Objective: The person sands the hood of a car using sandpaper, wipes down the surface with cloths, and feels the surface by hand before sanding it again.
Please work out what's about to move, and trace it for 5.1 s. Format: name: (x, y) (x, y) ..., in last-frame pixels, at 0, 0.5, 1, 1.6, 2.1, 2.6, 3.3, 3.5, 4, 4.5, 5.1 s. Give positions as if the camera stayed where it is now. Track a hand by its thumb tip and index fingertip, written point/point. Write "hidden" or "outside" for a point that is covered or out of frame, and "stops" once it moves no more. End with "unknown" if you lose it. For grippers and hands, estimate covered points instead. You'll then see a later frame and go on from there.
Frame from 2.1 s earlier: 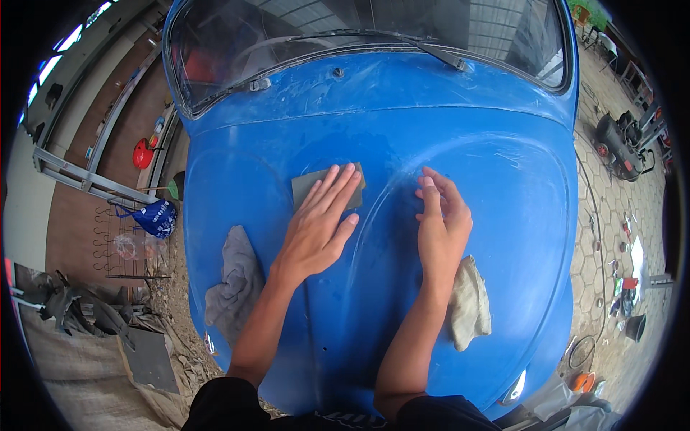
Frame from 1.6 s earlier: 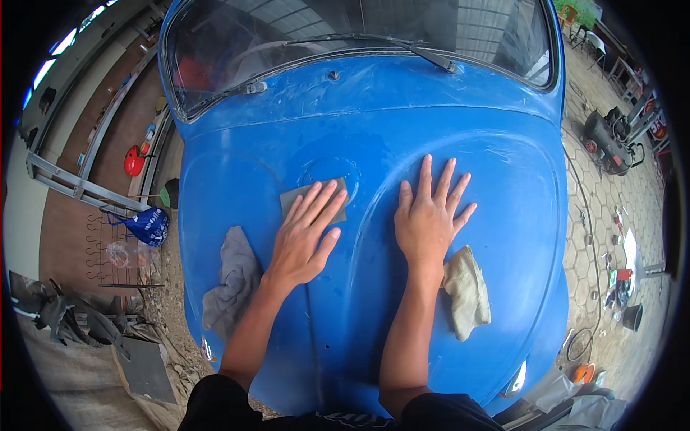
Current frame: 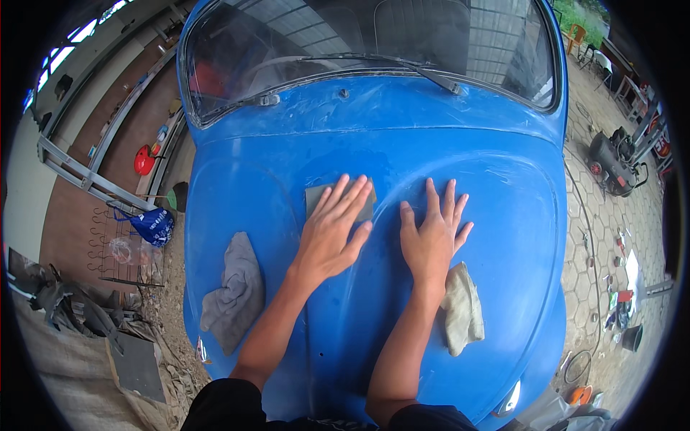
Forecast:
gray sandpaper sheet: (340, 204) (323, 225) (311, 211) (300, 192) (307, 179) (326, 203) (323, 181) (346, 203) (340, 217) (330, 190) (330, 159)
left hand: (360, 221)/(361, 182) (345, 238)/(342, 198) (340, 228)/(330, 190) (327, 212)/(319, 173) (330, 202)/(331, 160) (320, 201)/(301, 176) (330, 172)/(308, 147) (358, 201)/(342, 164) (348, 215)/(332, 182) (336, 189)/(316, 160) (340, 163)/(332, 133)

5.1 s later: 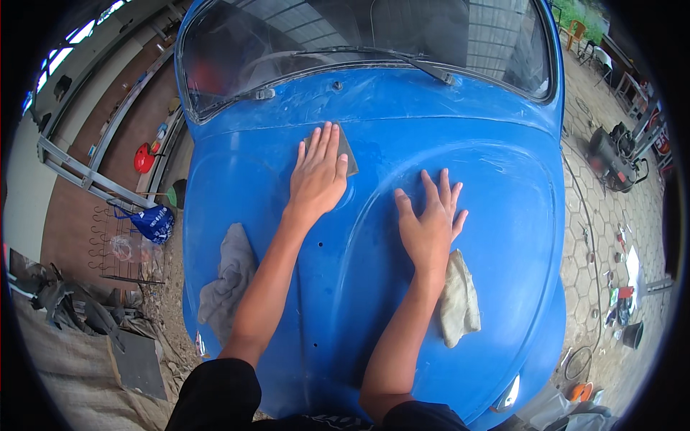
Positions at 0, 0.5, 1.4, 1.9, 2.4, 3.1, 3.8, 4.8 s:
gray sandpaper sheet: (330, 152) (335, 187) (326, 208) (328, 234) (314, 207) (296, 163) (310, 163) (288, 161)
small beige cloth: (458, 298) (458, 298) (458, 298) (458, 298) (458, 298) (458, 298) (458, 298) (395, 169)
left hand: (339, 155)/(332, 127) (344, 198)/(342, 163) (341, 226)/(327, 188) (345, 259)/(324, 215) (337, 219)/(305, 180) (302, 165)/(287, 143) (309, 170)/(285, 148) (270, 165)/(262, 161)

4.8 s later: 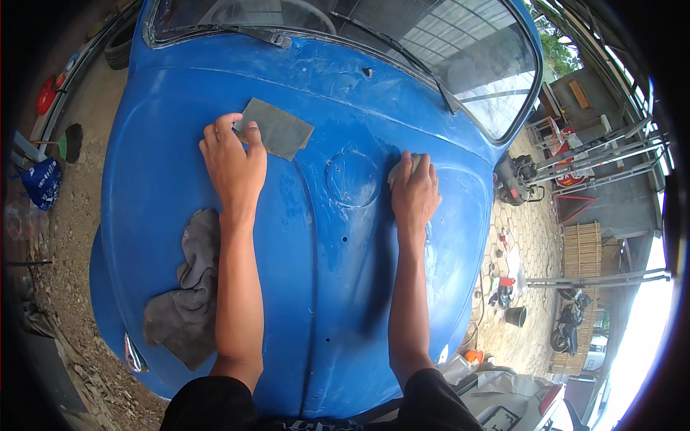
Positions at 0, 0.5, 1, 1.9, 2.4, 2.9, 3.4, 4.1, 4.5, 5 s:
small beige cloth: (406, 172) (348, 244) (355, 111) (348, 201) (400, 128) (391, 195) (362, 208) (405, 119) (414, 137) (409, 140)
left hand: (252, 126)/(237, 117) (259, 128)/(253, 122) stops
right hand: (405, 158)/(415, 163) (331, 233)/(337, 223) (335, 105)/(351, 100) (332, 192)/(346, 186) (391, 116)/(402, 120) (383, 184)/(393, 186) (344, 204)/(363, 195) (395, 101)/(396, 102) (407, 113)/(404, 115) (397, 118)/(397, 119)

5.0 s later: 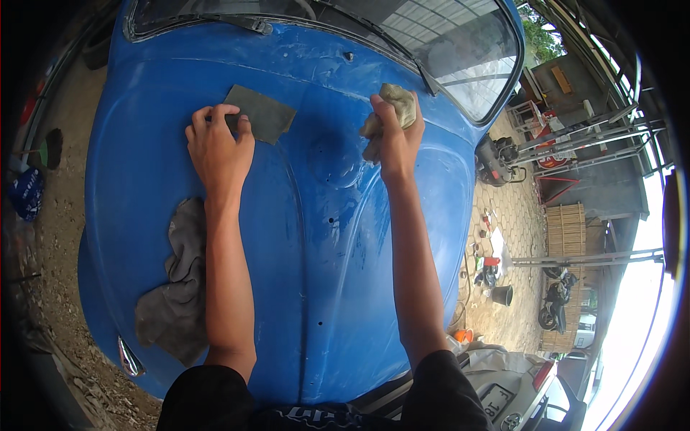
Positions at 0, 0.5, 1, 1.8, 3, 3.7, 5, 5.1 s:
gray sandpaper sheet: (259, 114) (259, 114) (259, 114) (269, 113) (239, 111) stops
small beige cloth: (390, 119) (328, 155) (335, 209) (396, 125) (437, 134) (383, 220) (387, 311) (393, 310)
right hand: (377, 98)/(377, 100) (314, 155)/(325, 147) (308, 210)/(319, 202) (375, 121)/(386, 122) (419, 130)/(425, 133) (295, 234)/(304, 221) (346, 274)/(354, 254) (346, 272)/(351, 252)

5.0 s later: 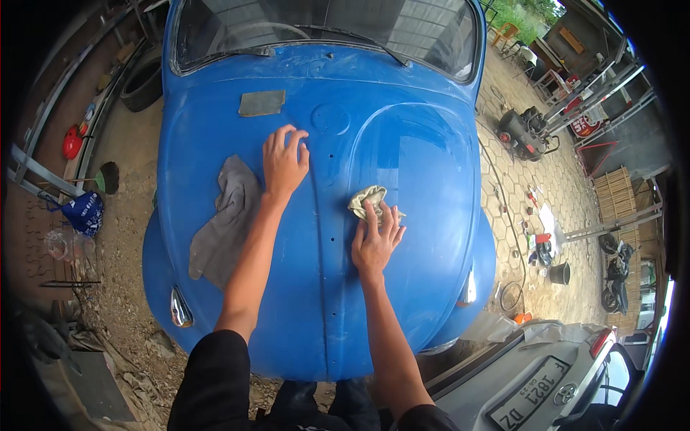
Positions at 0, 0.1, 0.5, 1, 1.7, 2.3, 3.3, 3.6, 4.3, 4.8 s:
small beige cloth: (371, 205) (373, 204) (341, 257) (349, 266) (352, 290) stops
gray microfiber cloth: (225, 223) (225, 223) (220, 251) (275, 331) (321, 337) (349, 361) (353, 369) (341, 378) (341, 371) (355, 323)
left hand: (302, 145)/(304, 135) (277, 193)/(275, 178) (230, 264)/(212, 249) (266, 311)/(257, 294) (309, 346)/(298, 314) (324, 351)/(325, 327) (327, 349)/(331, 328) (336, 369)/(338, 345) (319, 356)/(321, 346) (283, 287)/(296, 283)
right hand: (365, 221)/(368, 200) (367, 221)/(366, 200) (345, 272)/(339, 255) (336, 285)/(343, 267) (362, 320)/(377, 302) (384, 342)/(393, 308) (395, 360)/(404, 335) (381, 364)/(394, 335) (376, 352)/(382, 353) (420, 307)/(422, 311)

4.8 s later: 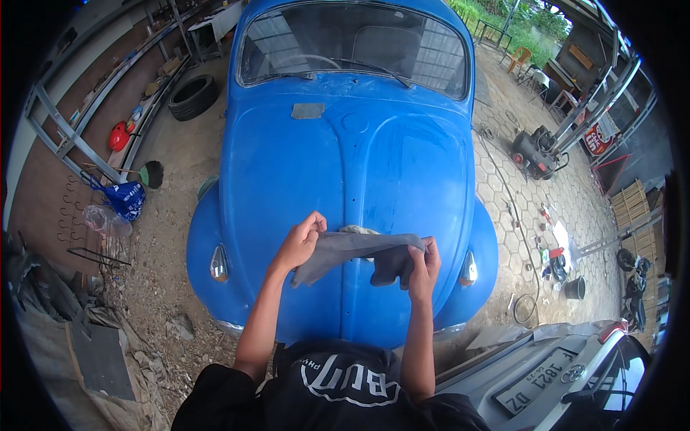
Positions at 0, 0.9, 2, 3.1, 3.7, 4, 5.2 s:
gray microfiber cloth: (361, 252) (352, 255) (342, 131) (333, 195) (336, 155) (343, 142) (339, 128)
left hand: (311, 234)/(321, 231) (315, 240)/(308, 235) (343, 124)/(339, 108) (337, 206)/(342, 189) (341, 157)/(343, 144) (343, 140)/(345, 129) (340, 128)/(340, 121)
right hand: (412, 246)/(413, 250) (408, 243)/(422, 245) (354, 133)/(373, 121) unknown

